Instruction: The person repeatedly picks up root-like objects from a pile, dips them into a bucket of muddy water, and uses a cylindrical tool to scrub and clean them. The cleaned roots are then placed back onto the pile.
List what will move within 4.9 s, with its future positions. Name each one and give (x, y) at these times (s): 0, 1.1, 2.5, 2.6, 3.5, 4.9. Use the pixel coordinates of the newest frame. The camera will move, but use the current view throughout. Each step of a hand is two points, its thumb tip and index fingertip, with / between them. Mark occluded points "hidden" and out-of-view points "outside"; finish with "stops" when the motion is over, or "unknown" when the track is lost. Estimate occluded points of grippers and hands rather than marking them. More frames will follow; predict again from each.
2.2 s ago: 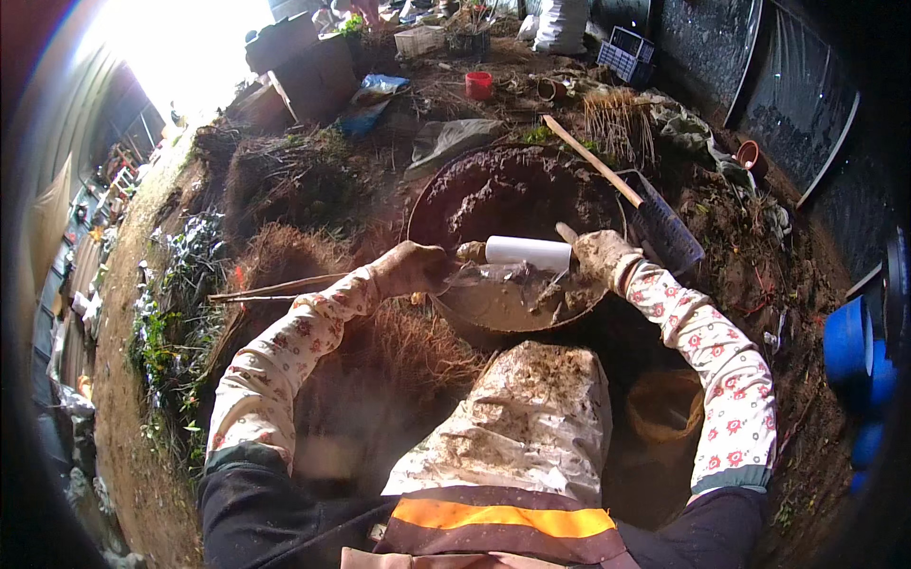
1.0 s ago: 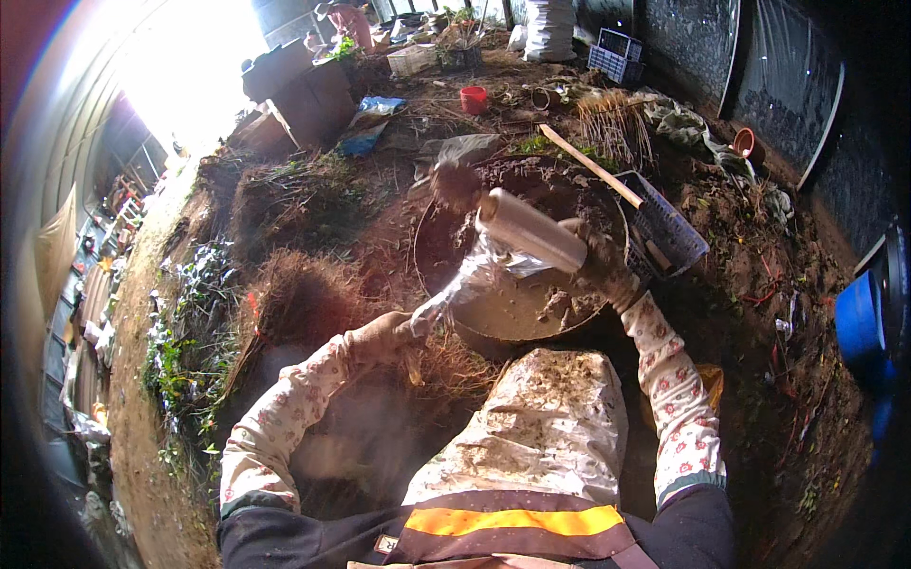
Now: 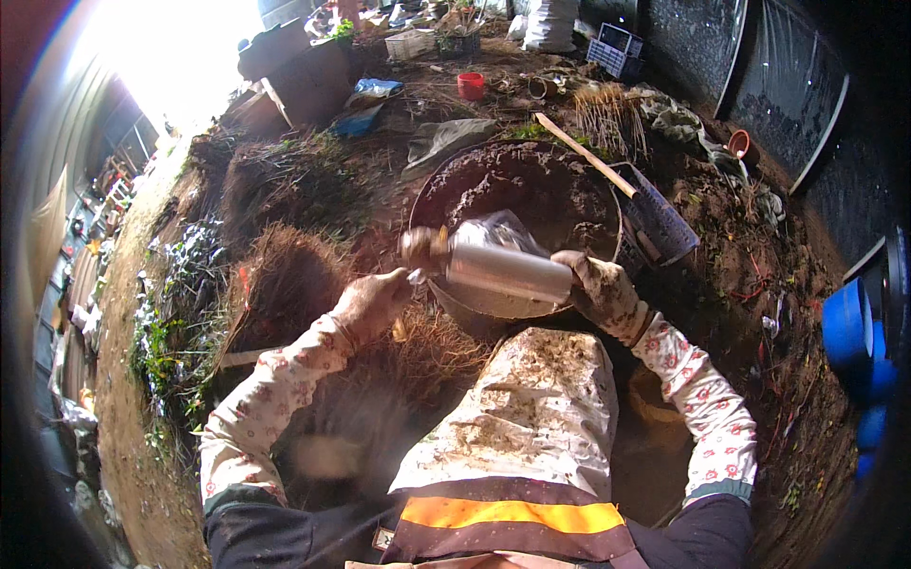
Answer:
plastic film roll on a stick: (510, 272) (462, 296) (484, 303) (511, 349) (486, 406) (439, 388)
bunch of bare-root saplings: (416, 279) (331, 337) (454, 326) (451, 329) (466, 345) (444, 398)
left hand: (410, 295)/(408, 285) (424, 314)/(416, 306) (442, 344)/(449, 329) (441, 346)/(444, 331) (474, 361)/(479, 336) (520, 394)/(527, 377)
right hand: (559, 292)/(558, 257) (517, 288)/(512, 269) (570, 341)/(574, 323) (572, 352)/(571, 329) (554, 389)/(543, 365) (468, 427)/(466, 394)

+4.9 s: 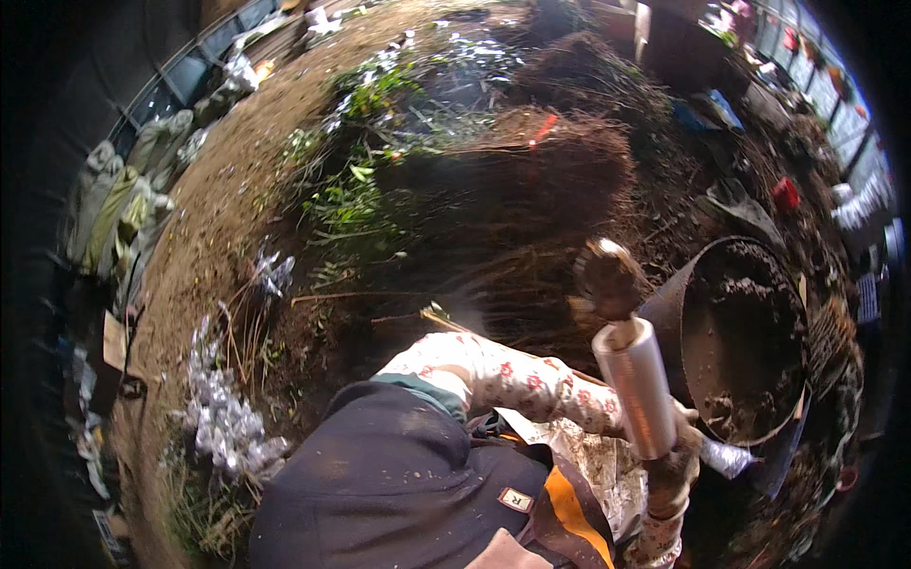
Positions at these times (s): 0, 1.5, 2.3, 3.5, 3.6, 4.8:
plastic film roll on a stick: (636, 387) (610, 481) stops
bunch of bare-root saplings: hidden (599, 355) (609, 345) (668, 332) (671, 333) (665, 276)
left hand: (642, 447)/(655, 441) (578, 362)/(585, 351) (607, 296)/(610, 299) (668, 343)/(652, 355) (672, 344)/(656, 356) (685, 323)/(679, 312)
right hand: (635, 441)/(652, 416) (658, 356)/(638, 360) (650, 313)/(642, 327) (685, 320)/(667, 334) (690, 323)/(672, 334) (671, 463)/(672, 451)

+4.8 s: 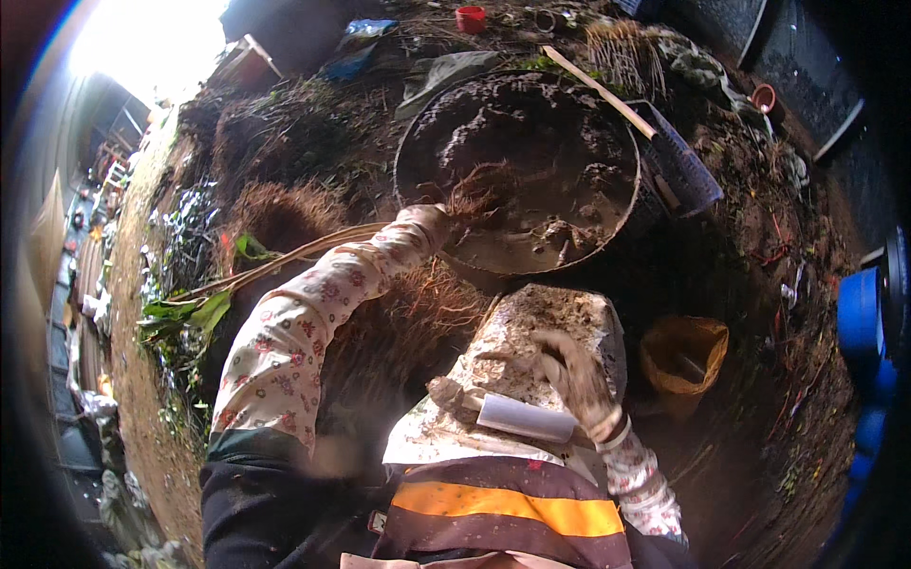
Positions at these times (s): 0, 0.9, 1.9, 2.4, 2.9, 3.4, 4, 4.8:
plastic film roll on a stick: (527, 418) (521, 407) (485, 218) (494, 120) (487, 187) (519, 199) (549, 198) (563, 197)
bunch of bare-root saplings: (391, 228) (482, 260) (459, 263) (427, 222) (403, 192) (435, 188) (436, 176) (425, 259)
left hand: (448, 230)/(437, 228) (484, 257)/(485, 273) (471, 251)/(481, 272) (427, 240)/(421, 241) (422, 194)/(425, 183) (444, 202)/(446, 188) (409, 188)/(422, 162) (406, 282)/(417, 269)
right hand: (539, 358)/(536, 340) (565, 434)/(563, 398) (513, 271)/(519, 248) (547, 140)/(543, 135) (557, 171)/(521, 144) (556, 228)/(543, 208) (612, 216)/(612, 198) (596, 230)/(585, 222)

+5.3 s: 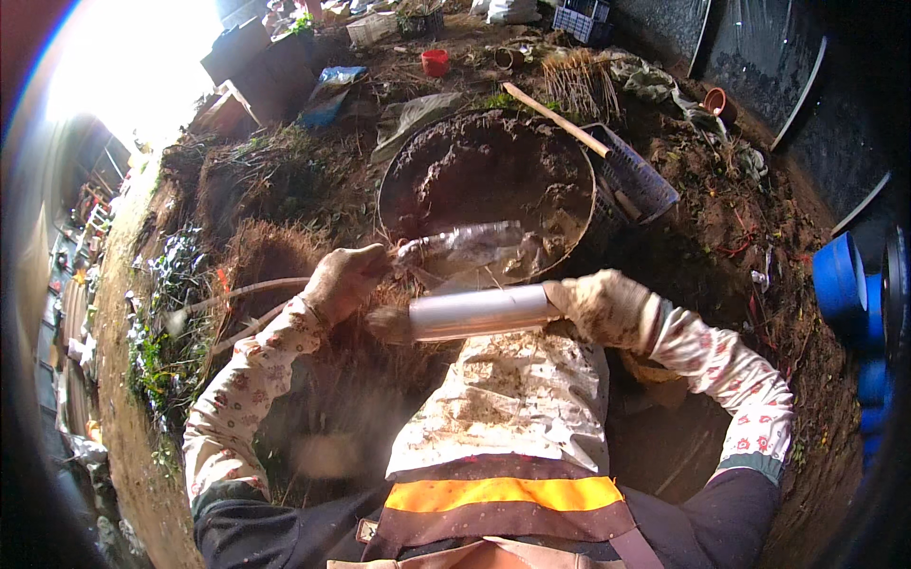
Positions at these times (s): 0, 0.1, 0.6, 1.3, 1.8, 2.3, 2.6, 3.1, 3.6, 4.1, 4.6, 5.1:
plastic film roll on a stick: (481, 312) (470, 281) (477, 338) (527, 306) (515, 329) (396, 396) (488, 333) (550, 412) (548, 415) (549, 415) (547, 416) (542, 417)
bunch of bare-root saplings: (399, 256) (391, 255) (428, 295) (444, 291) (451, 320) (355, 350) (313, 362) hidden hidden hidden hidden hidden
bunch of bare-root saplings: hidden hidden hidden hidden hidden hidden hidden hidden (299, 430) (316, 387) (343, 393) (341, 400)
left hand: (383, 265)/(382, 263) (379, 258)/(387, 255) (416, 311)/(411, 300) (439, 309)/(431, 300) (445, 338)/(444, 327) (508, 366)/(521, 352) (324, 395)/(319, 379) (256, 446)/(244, 434) (317, 401)/(314, 403) (324, 392)/(328, 392) (352, 397)/(350, 400) (339, 406)/(337, 404)
right hand: (559, 297)/(551, 291) (558, 270)/(551, 252) (525, 327)/(511, 317) (555, 299)/(549, 287) (543, 323)/(528, 309) (447, 396)/(435, 359) (523, 370)/(513, 341) (609, 423)/(584, 397) (607, 427)/(590, 404) (602, 422)/(587, 402) stops

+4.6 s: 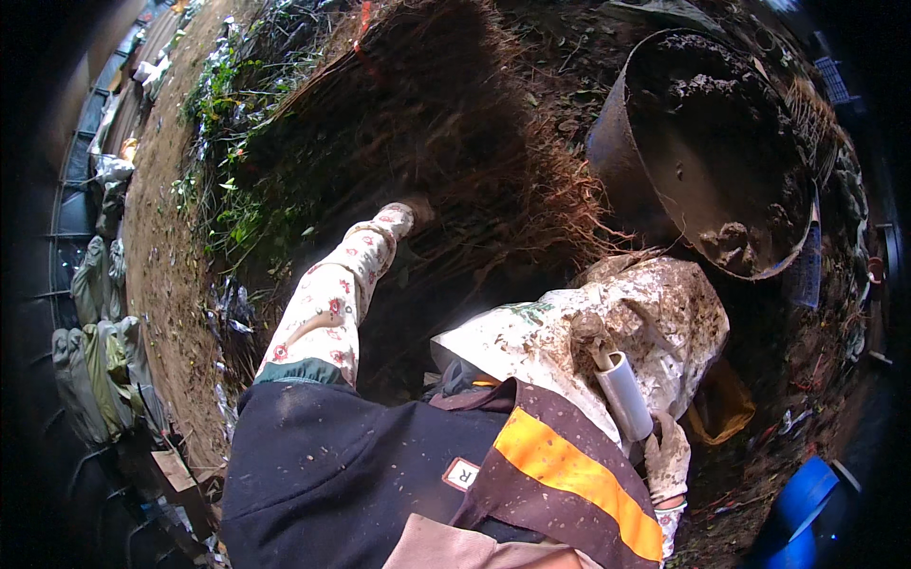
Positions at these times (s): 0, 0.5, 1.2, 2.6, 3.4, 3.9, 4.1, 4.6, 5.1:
plastic film roll on a stick: (625, 397) (622, 396) (605, 378) (605, 378) (605, 378) (599, 385) (589, 382) (583, 375) (580, 371)
bunch of bare-root saplings: (424, 205) (420, 213) (383, 240) (594, 226) (627, 139) (636, 120) (658, 164) (632, 183) (681, 102)
left hand: (432, 214)/(426, 216) (415, 219)/(412, 215) (374, 263)/(386, 258) (574, 235)/(578, 234) (624, 153)/(626, 142) (657, 195)/(659, 185) (651, 195)/(652, 191) (621, 208)/(625, 204) (679, 104)/(680, 96)
right hand: (652, 436)/(659, 414) (655, 437)/(660, 419) (507, 156)/(484, 150) (634, 220)/(623, 215) (660, 253)/(658, 235) (667, 436)/(656, 413) (653, 439)/(661, 421) (613, 433)/(642, 396) (619, 424)/(636, 391)

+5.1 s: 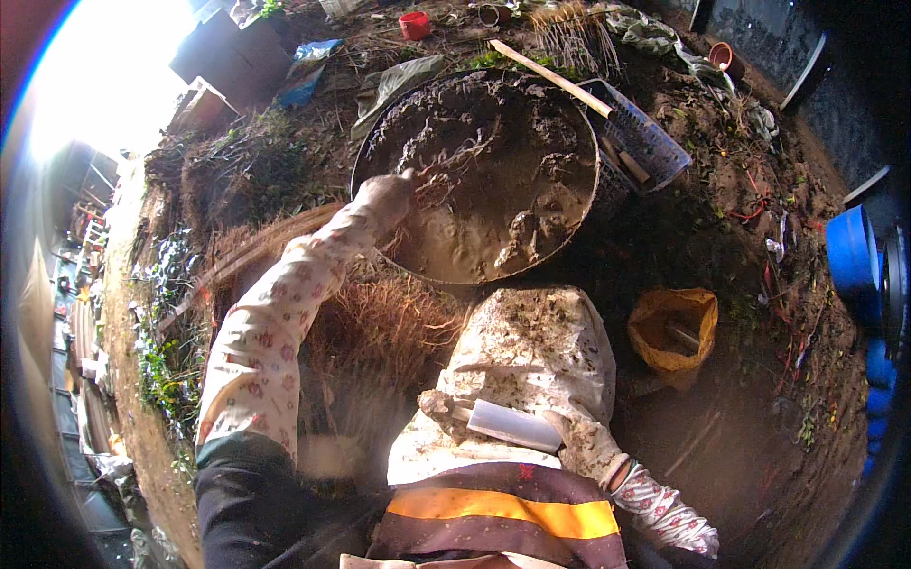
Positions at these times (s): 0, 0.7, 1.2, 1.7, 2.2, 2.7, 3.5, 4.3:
plastic film roll on a stick: (514, 425) (506, 428) (528, 402) (484, 247) (464, 224) (494, 121) (496, 189) (460, 288)
bunch of bare-root saplings: (407, 182) (390, 213) (417, 260) (423, 263) (412, 248) (398, 212) (360, 179) (390, 249)
left hand: (404, 187)/(404, 177) (438, 245)/(443, 243) (411, 276)/(425, 274) (429, 281)/(437, 267) (438, 254)/(440, 252) (405, 228)/(417, 210) (357, 193)/(358, 177) (383, 278)/(383, 258)
right hand: (562, 442)/(549, 411) (559, 442)/(547, 410) (562, 432)/(561, 396) (516, 289)/(498, 304) (482, 276)/(479, 266) (536, 140)/(532, 120) (545, 165)/(540, 154) (505, 273)/(488, 252)

